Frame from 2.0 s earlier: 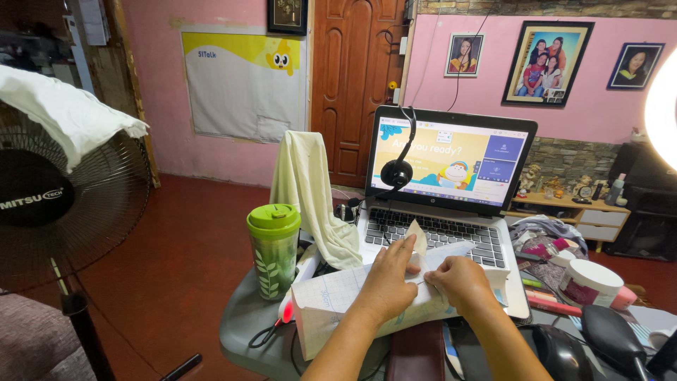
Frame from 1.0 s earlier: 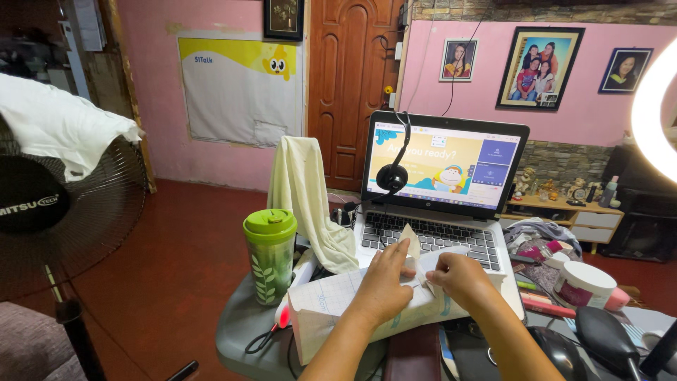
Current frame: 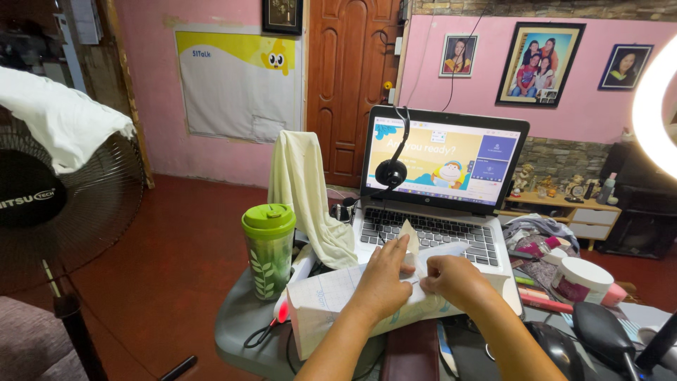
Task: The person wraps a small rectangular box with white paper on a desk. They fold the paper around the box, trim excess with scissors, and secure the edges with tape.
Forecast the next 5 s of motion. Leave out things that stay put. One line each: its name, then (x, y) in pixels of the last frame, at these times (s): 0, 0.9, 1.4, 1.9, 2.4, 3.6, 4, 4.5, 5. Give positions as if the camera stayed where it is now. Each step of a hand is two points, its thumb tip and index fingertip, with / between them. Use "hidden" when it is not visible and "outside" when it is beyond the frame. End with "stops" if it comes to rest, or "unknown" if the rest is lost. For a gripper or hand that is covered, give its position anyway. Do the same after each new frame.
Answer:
right hand: (423, 284)/(433, 282) (441, 284)/(428, 280) (439, 284)/(432, 270) (432, 285)/(434, 271) (426, 281)/(427, 276) (425, 281)/(424, 280) (425, 281)/(423, 279) (427, 279)/(429, 277) (422, 282)/(427, 282)

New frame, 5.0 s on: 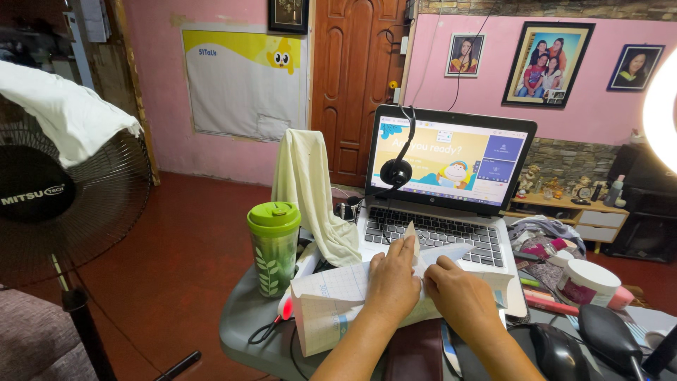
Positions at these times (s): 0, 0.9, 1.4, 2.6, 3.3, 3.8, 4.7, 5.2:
left hand: (412, 277)/(410, 237) (412, 277)/(408, 236) (412, 277)/(410, 238) (421, 303)/(430, 245) (412, 304)/(426, 242) (412, 298)/(421, 238) (395, 305)/(411, 240) (402, 301)/(410, 241)
right hand: (427, 280)/(432, 281) (453, 289)/(423, 285) (450, 288)/(426, 288) (426, 301)/(428, 272) (427, 286)/(428, 274) (413, 284)/(430, 266) (419, 282)/(421, 277) (418, 290)/(419, 284)

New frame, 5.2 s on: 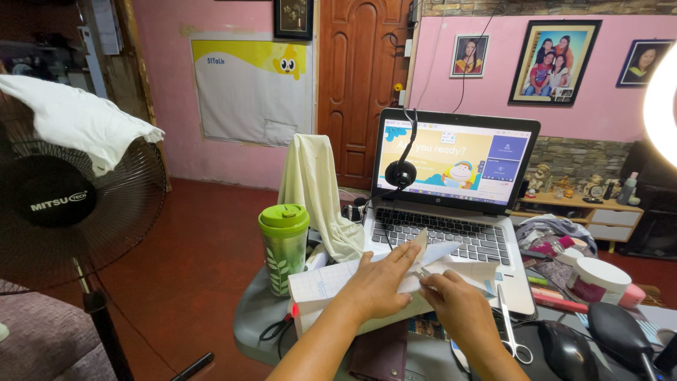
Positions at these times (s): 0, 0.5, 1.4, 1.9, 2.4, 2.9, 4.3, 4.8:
right hand: (423, 291)/(424, 285) (424, 286)/(420, 265) (426, 292)/(424, 278) (425, 297)/(420, 281) (424, 296)/(420, 281) (424, 297)/(423, 285) (439, 285)/(423, 279) (433, 284)/(423, 283)

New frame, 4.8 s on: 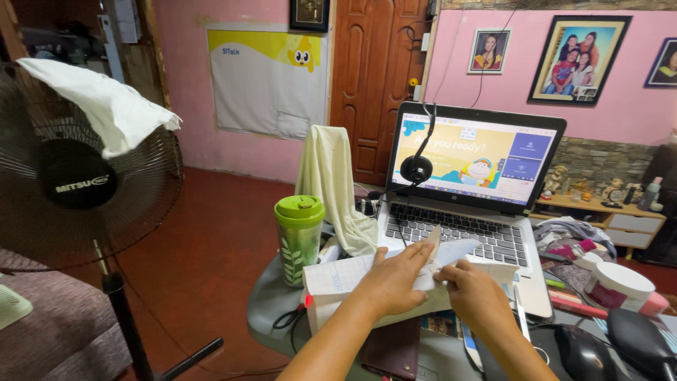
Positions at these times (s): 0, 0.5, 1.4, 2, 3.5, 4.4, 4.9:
box wrapped in white printed paper: (404, 286) (404, 286) (451, 260) (470, 277) (427, 266) (417, 295) (401, 292)
left hand: (423, 300)/(429, 244) (418, 297)/(431, 242) (449, 238)/(415, 207) (438, 246)/(446, 240) (427, 237)/(415, 199) (413, 266)/(421, 228) (398, 257)/(406, 229)
right hand: (449, 280)/(438, 278) (452, 287)/(435, 275) (467, 253)/(501, 229) (475, 250)/(503, 216) (444, 275)/(470, 255) (455, 281)/(448, 271) (443, 288)/(434, 280)

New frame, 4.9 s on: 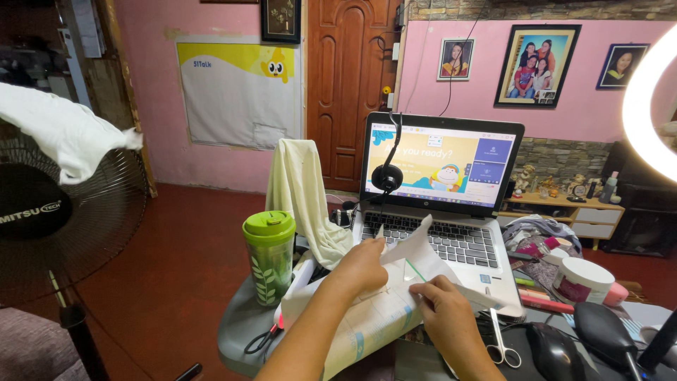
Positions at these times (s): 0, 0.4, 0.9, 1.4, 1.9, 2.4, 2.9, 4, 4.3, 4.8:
box wrapped in white printed paper: (379, 305) (376, 310) (372, 315) (370, 315) stops
left hand: (374, 269)/(381, 240) (366, 266)/(380, 234) (377, 279)/(380, 245) (365, 280)/(375, 242) (353, 288)/(368, 238) (353, 289)/(369, 238) (361, 286)/(372, 240) (370, 297)/(380, 244) (375, 299)/(385, 248) (366, 294)/(382, 245)
right hand: (419, 298)/(411, 291) (397, 298)/(394, 291) (391, 295)/(386, 286) (390, 293)/(376, 280) (386, 289)/(370, 282) (372, 285)/(373, 284) (386, 286)/(384, 280) (407, 274)/(402, 275) (417, 273)/(411, 277) (413, 277)/(410, 279)

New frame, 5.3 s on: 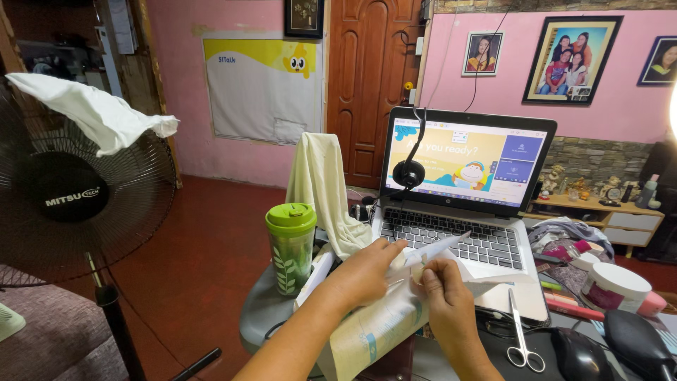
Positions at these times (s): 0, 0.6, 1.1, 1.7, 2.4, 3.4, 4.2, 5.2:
small piece of tape: (418, 272) (404, 275) (404, 275) (436, 296) (422, 277) (424, 264) (408, 279) hidden
left hand: (383, 278)/(406, 238) (398, 276)/(405, 237) (399, 284)/(407, 250) (384, 288)/(405, 252) (386, 286)/(405, 244) (394, 282)/(404, 240) (396, 285)/(390, 236) (398, 284)/(392, 235)
right hand: (428, 274)/(424, 275) (411, 276)/(414, 272) (413, 271)/(414, 270) (445, 298)/(447, 290) (430, 274)/(429, 272) (438, 260)/(432, 263) (413, 274)/(413, 272) (413, 275)/(416, 274)

